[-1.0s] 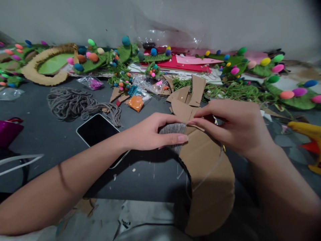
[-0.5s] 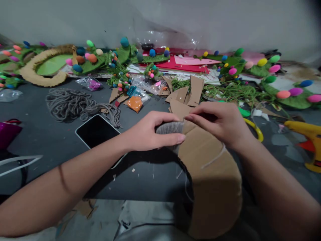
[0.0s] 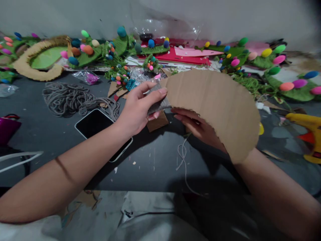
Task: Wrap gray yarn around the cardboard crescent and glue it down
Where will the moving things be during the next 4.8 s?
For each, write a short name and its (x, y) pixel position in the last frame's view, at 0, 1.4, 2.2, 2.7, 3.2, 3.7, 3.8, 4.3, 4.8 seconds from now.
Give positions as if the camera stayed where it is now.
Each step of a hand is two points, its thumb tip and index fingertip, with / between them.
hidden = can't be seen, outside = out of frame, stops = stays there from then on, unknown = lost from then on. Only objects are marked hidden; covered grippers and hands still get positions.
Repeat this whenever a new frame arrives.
cardboard crescent with gray yarn tip: (216, 104) (193, 86) (204, 164) (218, 157) (216, 108) (207, 92) (204, 89) (190, 87) (180, 99)
gray yarn strand: (183, 153) (181, 149) (189, 121) (183, 162) (184, 153) stops
left hand: (169, 91)/(162, 93) (163, 91)/(158, 98) (185, 137)/(185, 129) (186, 122)/(181, 120) (168, 89)/(166, 90) (164, 88)/(162, 96) (163, 88)/(161, 96) (159, 87)/(154, 96) (170, 96)/(160, 97)
right hand: (180, 121)/(170, 113) (177, 119)/(175, 120) (189, 120)/(193, 120) (187, 114)/(187, 118) (179, 122)/(176, 113) (176, 118)/(171, 114) (175, 119)/(171, 115) (176, 123)/(176, 122) (179, 119)/(178, 118)

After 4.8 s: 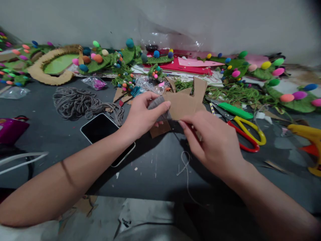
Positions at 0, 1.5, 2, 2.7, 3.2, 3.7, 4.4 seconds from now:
cardboard crescent with gray yarn tip: (183, 107) (212, 176) (237, 160) (205, 161) (192, 164) (184, 143) (184, 131)
gray yarn strand: (185, 159) (188, 127) (187, 139) (186, 162) (182, 171) (180, 115) (182, 116)
left hand: (173, 104)/(164, 104) (189, 150)/(189, 139) (187, 116)/(178, 118) (190, 123)/(171, 105) (189, 122)/(184, 120) (180, 124)/(184, 110) (178, 115)/(177, 106)
right hand: (182, 127)/(181, 126) (185, 127)/(189, 130) unknown

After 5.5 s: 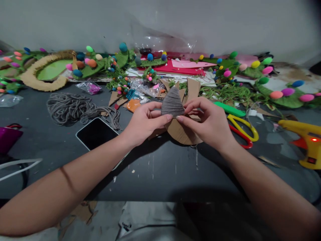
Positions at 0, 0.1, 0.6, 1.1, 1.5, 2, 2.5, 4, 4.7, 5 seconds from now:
cardboard crescent with gray yarn tip: (181, 130) (181, 130) (181, 131) (179, 129) (185, 123) (191, 127) (192, 128) (182, 133) (194, 132) (194, 133)
yellow hot glue gun: (305, 133) (305, 133) (305, 133) (305, 133) (305, 133) (305, 133) (320, 120) (222, 136) (312, 136) (313, 136)
gray yarn strand: (196, 151) (196, 151) (197, 152) (197, 148) (189, 144) (200, 152) stops
right hand: (179, 119)/(186, 114) (177, 121)/(185, 109) (178, 122)/(181, 108) (183, 119)/(184, 119) (191, 143)/(191, 143) (293, 156)/outside (290, 131)/(290, 137) (202, 144)/(197, 134) (286, 138)/(308, 154) unknown

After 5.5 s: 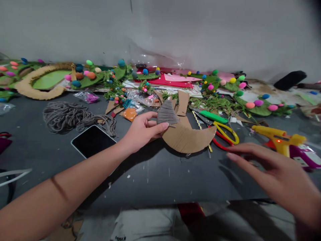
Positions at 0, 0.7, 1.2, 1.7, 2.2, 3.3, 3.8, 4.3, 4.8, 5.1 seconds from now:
cardboard crescent with gray yarn tip: (184, 139) (169, 134) (170, 134) (170, 134) (172, 134) (177, 123) (122, 78) (127, 81) (133, 86) (136, 87)
left hand: (168, 125)/(165, 120) (168, 123)/(164, 119) (167, 124)/(164, 118) (168, 126)/(165, 120) (166, 123)/(163, 119) (161, 116)/(159, 112) (98, 75)/(84, 80) (102, 76)/(88, 82) (110, 81)/(105, 82) (115, 82)/(108, 83)
right hand: (232, 157)/(230, 152) (173, 126)/(174, 128) (175, 125)/(177, 126) (175, 124)/(177, 126) (177, 122)/(179, 123) (163, 148)/(166, 151) (81, 160)/(105, 136) (70, 168)/(101, 132) (78, 165)/(103, 136) (114, 154)/(129, 138)

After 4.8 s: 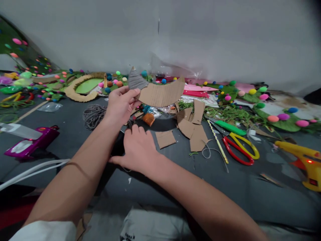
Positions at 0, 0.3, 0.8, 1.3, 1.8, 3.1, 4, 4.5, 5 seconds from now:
cardboard crescent with gray yarn tip: (159, 94) (160, 96) (152, 89) (152, 90) (152, 90) (157, 100) (154, 97) (154, 97) (146, 105)
loose bundle of gray yarn: (93, 116) (93, 116) (93, 116) (93, 116) (93, 116) (101, 116) (100, 117) (100, 116) (128, 127)
left hand: (141, 90)/(137, 91) (144, 91)/(139, 92) (133, 84)/(123, 88) (133, 84)/(123, 88) (134, 86)/(127, 89) (142, 102)/(140, 101) (139, 102)/(138, 101) (139, 102)/(138, 100) (128, 102)/(125, 99)
right hand: (109, 157)/(128, 135) (138, 152)/(149, 139) (107, 156)/(126, 133) (107, 157)/(125, 135) (111, 154)/(126, 135) (145, 134)/(145, 135) (158, 131)/(158, 134) (163, 128)/(168, 132) (163, 131)/(166, 134)

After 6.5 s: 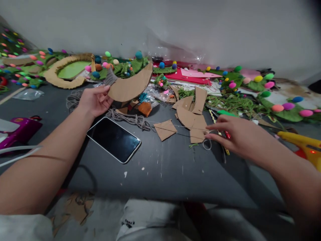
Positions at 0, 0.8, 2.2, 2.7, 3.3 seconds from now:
right hand: (206, 133)/(207, 128) (219, 137)/(221, 133) unknown

